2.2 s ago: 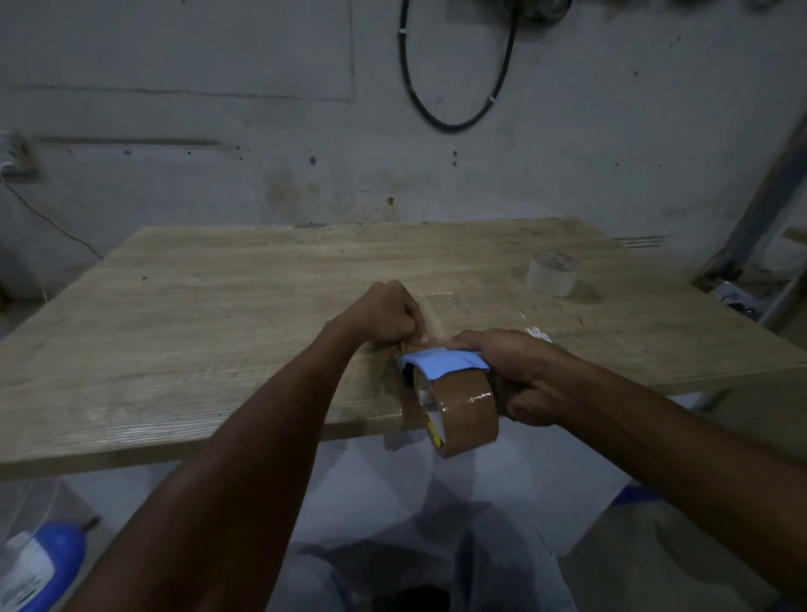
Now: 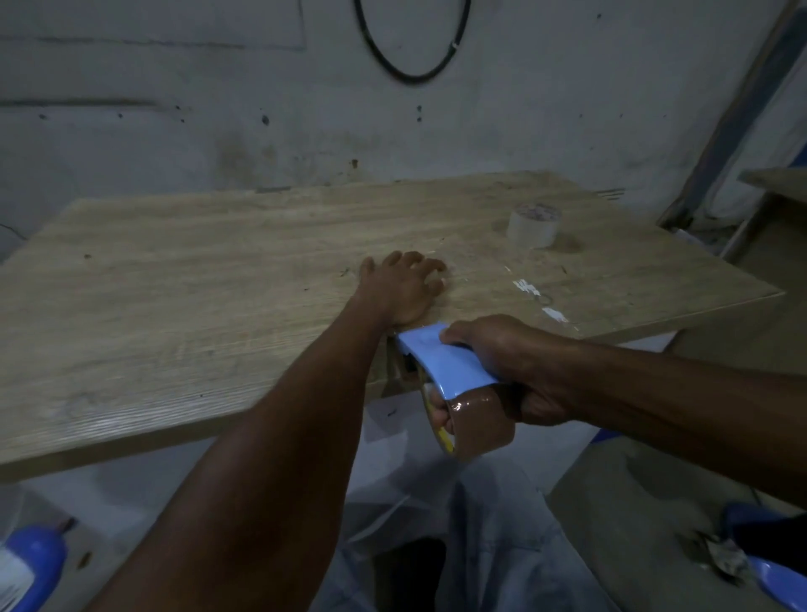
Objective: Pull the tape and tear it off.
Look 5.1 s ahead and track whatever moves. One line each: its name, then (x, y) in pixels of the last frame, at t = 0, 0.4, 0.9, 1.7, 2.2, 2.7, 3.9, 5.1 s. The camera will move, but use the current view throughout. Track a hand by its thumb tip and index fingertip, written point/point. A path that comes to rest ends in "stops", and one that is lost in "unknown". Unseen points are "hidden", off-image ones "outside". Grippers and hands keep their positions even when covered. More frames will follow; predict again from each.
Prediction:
blue tape dispenser with brown tape roll: (456, 389) (460, 393) (467, 416) (474, 443) (475, 445) (479, 460) (461, 487) (507, 319)
left hand: (441, 279)/(441, 265) (458, 292)/(458, 276) (464, 296)/(458, 278) (469, 307)/(454, 281) (481, 322)/(456, 286) (480, 326)/(454, 290) (480, 328)/(454, 292) (431, 301)/(426, 264)
right hand: (435, 338)/(429, 367) (433, 343)/(433, 386) (443, 372)/(441, 411) (448, 390)/(449, 424) (447, 383)/(447, 422) (450, 395)/(454, 437) (431, 424)/(430, 440) (477, 272)/(473, 302)

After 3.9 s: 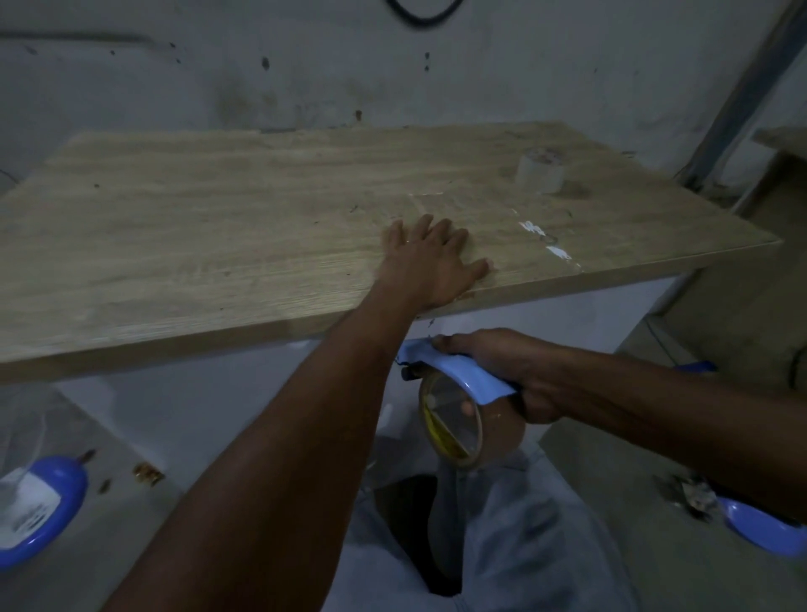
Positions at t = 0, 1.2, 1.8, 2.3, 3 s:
blue tape dispenser with brown tape roll: (464, 399) (518, 231) (459, 173) (448, 172) (445, 169)
left hand: (487, 259)/(462, 228) (439, 236)/(435, 201) (375, 199)/(355, 199) (371, 197)/(354, 191) (370, 195)/(352, 194)
right hand: (438, 341)/(436, 360) (491, 183)/(486, 215) (445, 183)/(476, 186) (429, 207)/(445, 200) (437, 203)/(435, 182)

